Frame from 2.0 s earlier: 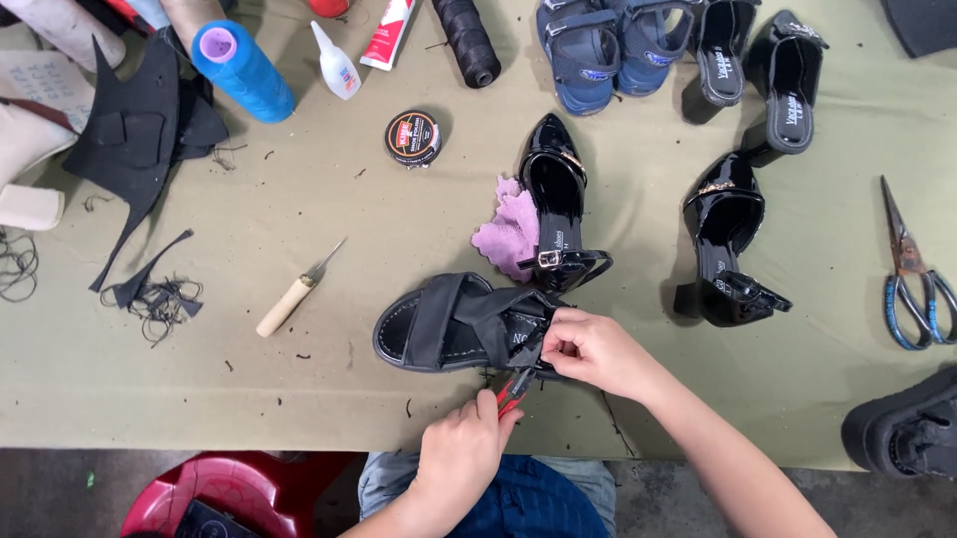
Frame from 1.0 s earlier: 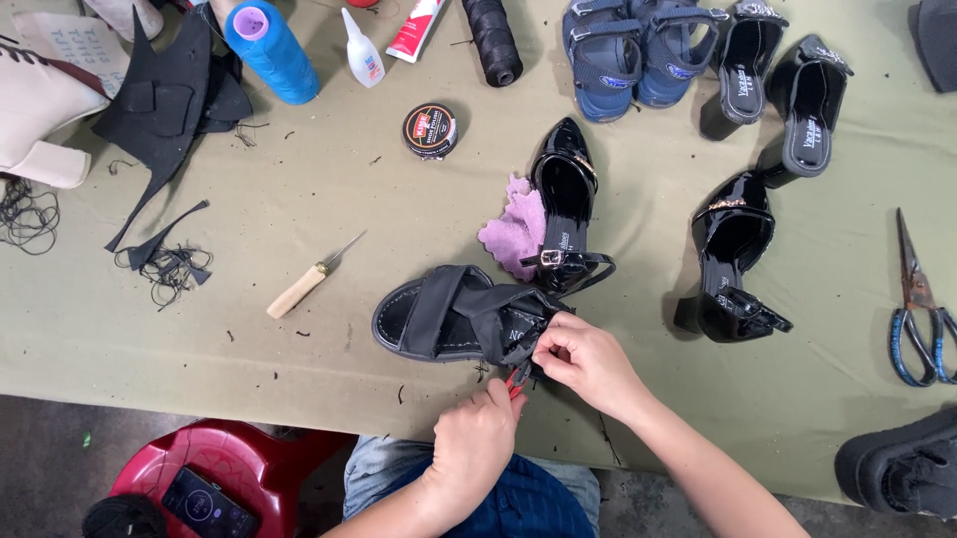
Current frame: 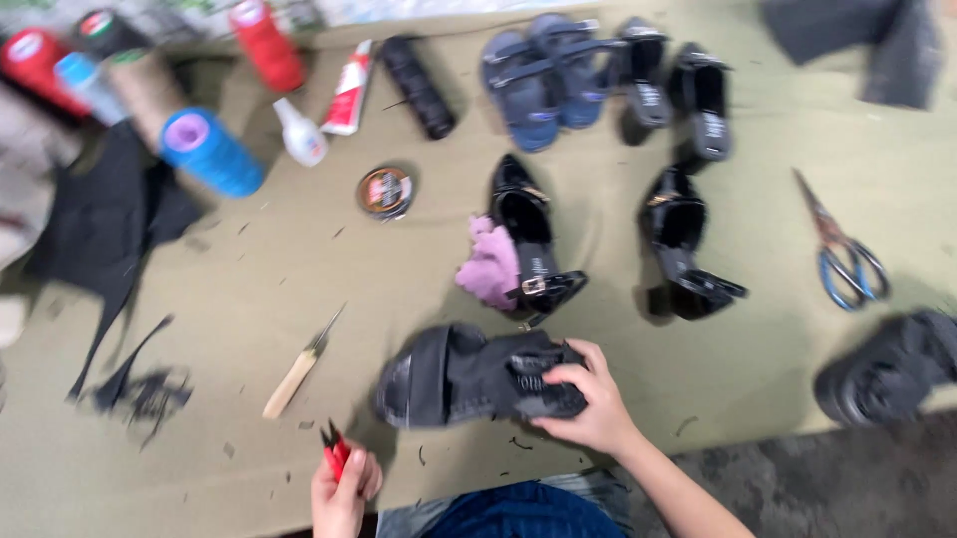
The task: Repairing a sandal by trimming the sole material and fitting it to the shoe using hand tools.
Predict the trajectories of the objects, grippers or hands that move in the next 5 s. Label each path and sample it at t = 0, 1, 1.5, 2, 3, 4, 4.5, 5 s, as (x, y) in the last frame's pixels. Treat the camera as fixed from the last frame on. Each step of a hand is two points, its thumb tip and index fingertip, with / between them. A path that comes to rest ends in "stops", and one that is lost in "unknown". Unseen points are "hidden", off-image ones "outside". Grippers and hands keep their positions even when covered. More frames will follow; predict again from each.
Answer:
black cross-strap sandal: (478, 378) (784, 308) stops
red thread snips: (335, 450) (351, 424) (346, 366) (343, 384) stops
pink cloth: (487, 263) (487, 263) (487, 263) (482, 257) (401, 233) (469, 200) (523, 398) (690, 405)
black patent ankle-strap heel: (525, 236) (525, 236) (525, 236) (525, 236) (527, 226) (609, 156) (524, 190) (519, 186)
black patent ankle-strap heel: (680, 247) (680, 247) (676, 239) (711, 284) (659, 225) stops
left hand: (360, 453)/(361, 468) (371, 419)/(371, 424) (372, 370)/(336, 341) (463, 256)/(468, 237) (413, 270)/(398, 235) (469, 243)/(480, 205) (509, 385)/(529, 401) (671, 409)/(679, 432)
right hand: (536, 418)/(550, 380) (795, 389)/(839, 377) (669, 274)/(731, 252) (760, 338)/(777, 316) (522, 308)/(544, 263) (643, 269)/(675, 246) (572, 266)/(578, 241) (801, 384)/(778, 359)

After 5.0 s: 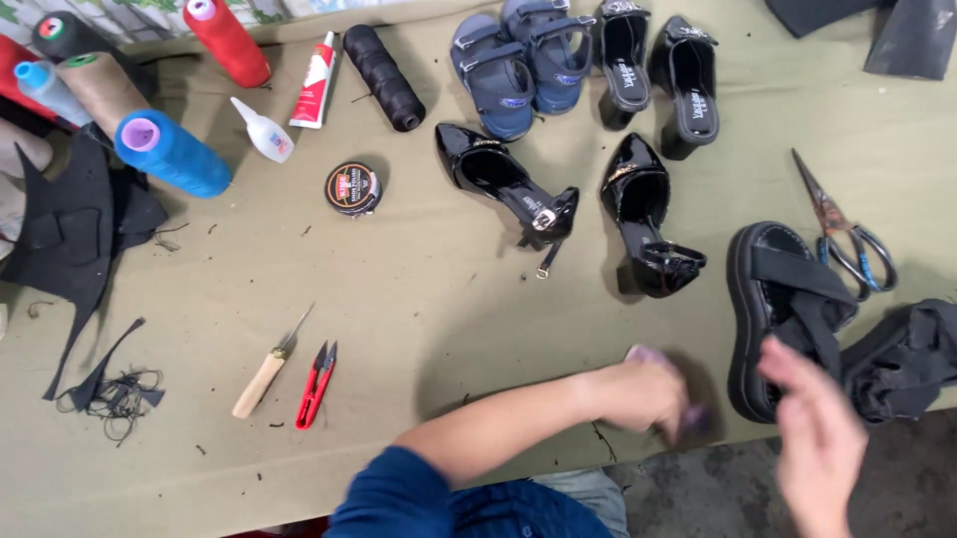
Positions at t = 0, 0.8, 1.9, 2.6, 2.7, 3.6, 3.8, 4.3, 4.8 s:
red thread snips: (316, 386) (313, 409) (278, 268) (529, 235) (540, 243) (506, 284) (511, 309) (461, 286) (476, 269)
wooden-handled awl: (268, 372) (268, 372) (246, 271) (457, 234) (465, 243) (447, 289) (457, 315) (418, 295) (429, 280)
pink cloth: (680, 403) (319, 510) (312, 385) (210, 338) (410, 287) (454, 258) (380, 244) (430, 372) (108, 354)
left hand: (656, 409)/(664, 434) outside (345, 423)/(347, 409) (246, 374)/(226, 329) (417, 332)/(420, 318) (422, 282)/(446, 268) (369, 274)/(370, 243) (367, 376)/(370, 351) (133, 395)/(118, 356)
right hand: (781, 389)/(758, 360) (329, 418)/(266, 395) (264, 282)/(254, 277) (472, 235)/(444, 198) (495, 230)/(460, 200) (456, 287)/(416, 256) (469, 309)/(424, 276) (412, 293)/(382, 266) (426, 279)/(381, 248)

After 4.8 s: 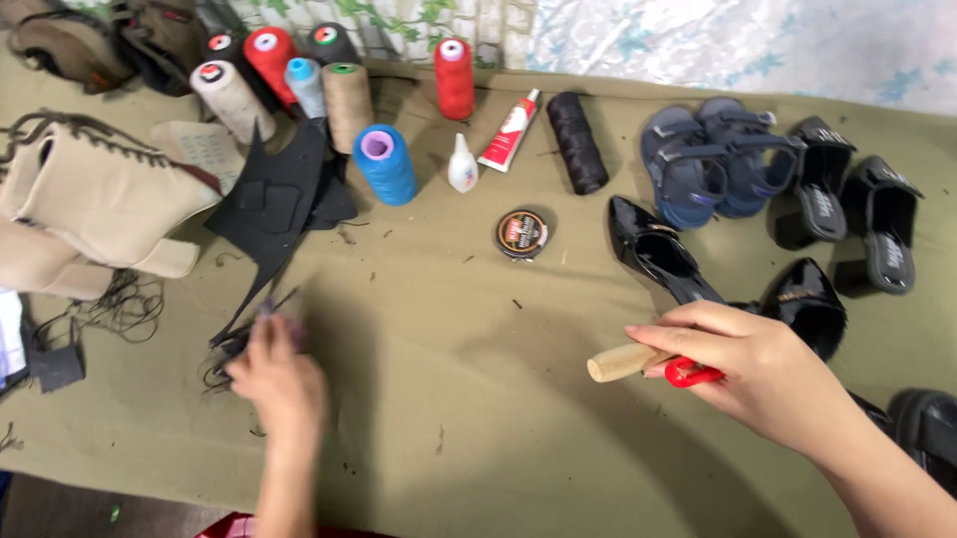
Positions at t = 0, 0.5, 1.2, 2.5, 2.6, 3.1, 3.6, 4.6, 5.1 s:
red thread snips: (689, 372) (753, 419) (711, 435) (581, 388) (587, 383) (588, 376) (601, 380) (594, 387) (422, 349)
wooden-handled awl: (624, 362) (699, 401) (663, 425) (517, 391) (522, 386) (524, 374) (540, 380) (555, 391) (413, 355)
pink cloth: (275, 320) (639, 353) (428, 240) (352, 386) (233, 339) (528, 430) (195, 333) (410, 307) (223, 329)
left hand: (296, 369)/(295, 329) (625, 388)/(628, 373) (426, 266)/(417, 244) (340, 416)/(351, 405) (233, 377)/(243, 342) (497, 445)/(506, 435) (227, 355)/(248, 342) (415, 360)/(417, 327) (216, 348)/(208, 337)
right hand: (660, 375)/(633, 335) (739, 411)/(708, 364) (694, 433)/(666, 390) (553, 389)/(523, 365) (558, 386)/(528, 363) (565, 373)/(535, 353) (575, 382)/(546, 357) (584, 389)/(557, 365) (444, 392)/(409, 339)

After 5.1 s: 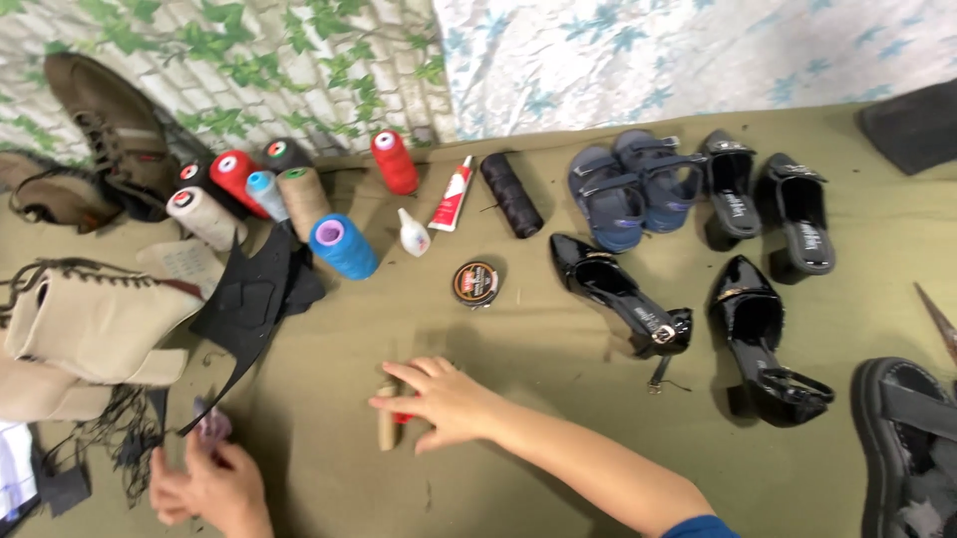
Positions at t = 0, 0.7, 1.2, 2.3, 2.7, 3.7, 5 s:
red thread snips: (402, 411) (420, 397) stops
wooden-handled awl: (387, 418) (302, 430) stops
pink cloth: (211, 426) (212, 455) stops
black patent ankle-strap heel: (616, 294) (624, 291) (582, 378) (584, 378) (532, 361) (528, 372) (622, 416)
left hand: (208, 446)/(200, 436) (202, 452)/(201, 452) (179, 471)/(172, 457) (617, 491)/(592, 412) (461, 406)/(493, 382) (442, 433)/(467, 396) (404, 388)/(418, 371)
right hand: (420, 449)/(378, 404) (642, 340)/(675, 313) (616, 492)/(668, 451) unknown

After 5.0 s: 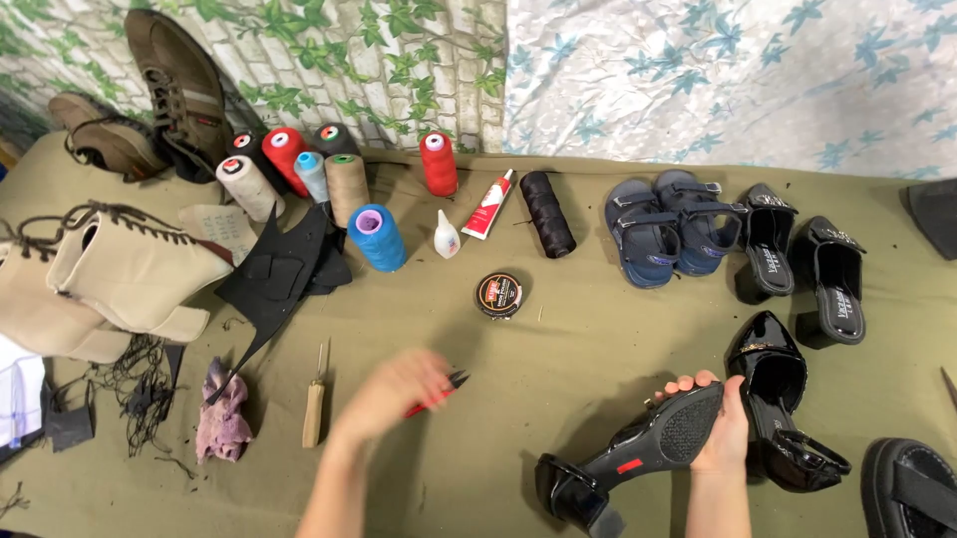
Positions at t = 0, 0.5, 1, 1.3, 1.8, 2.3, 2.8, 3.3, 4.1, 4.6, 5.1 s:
black patent ankle-strap heel: (631, 451) (620, 447) (556, 438) (551, 439) (551, 451) (552, 455) (568, 436) (562, 457) (566, 438) (582, 439) (571, 439)
black rubber half-sole piece: hidden hidden (298, 260) (349, 277) (567, 395) (563, 394) (578, 396) (572, 409) (433, 351) (380, 299) (380, 299)
left hand: (425, 384)/(441, 370) (351, 283)/(348, 267) (279, 274)/(275, 265) (323, 277)/(316, 267) (586, 380)/(595, 351) (555, 443)/(540, 402) (587, 488)/(595, 437) (596, 484)/(556, 425) (380, 371)/(390, 405) (295, 283)/(253, 267) (302, 296)/(275, 277)
right hand: (737, 375)/(703, 390) (749, 363)/(686, 372) (604, 353)/(572, 342) (600, 349)/(569, 337) (623, 351)/(567, 341) (616, 357)/(569, 352) (642, 357)/(585, 357) (618, 373)/(573, 370) (638, 340)/(591, 343) (630, 370)/(575, 384) (610, 378)/(561, 389)

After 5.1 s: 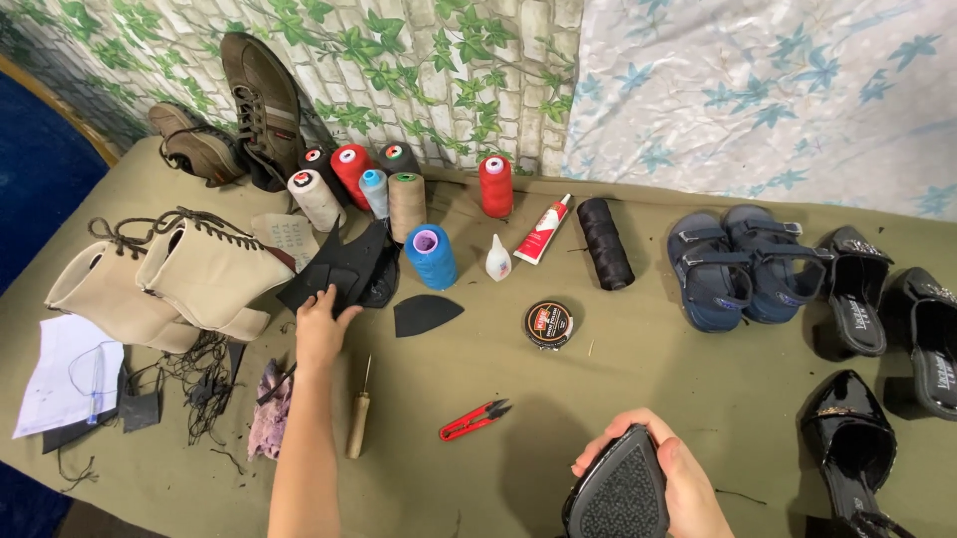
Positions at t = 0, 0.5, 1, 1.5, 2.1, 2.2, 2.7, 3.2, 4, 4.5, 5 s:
black patent ankle-strap heel: (616, 493) (614, 493) (624, 521) outside outside outside outside outside outside outside outside
black rubber half-sole piece: (338, 284) (339, 282) (313, 303) (627, 502) (626, 511) (628, 515) (621, 514) (627, 530) stops
left hand: (353, 307)/(330, 286) (352, 294)/(291, 290) (292, 308)/(289, 303) outside/(640, 526) outside/(591, 499) outside/(589, 499) outside/(576, 494) outside/(567, 512) outside/(568, 507) outside/(566, 520) outside/(595, 527)
right hand: (670, 442)/(612, 442) (668, 421)/(610, 420) (679, 424)/(616, 423) (666, 456)/(612, 428) (674, 446)/(616, 444) (675, 453)/(614, 449) (675, 460)/(613, 457) (661, 489)/(611, 469) (663, 487)/(617, 475) (665, 494)/(611, 484) (654, 502)/(609, 472)

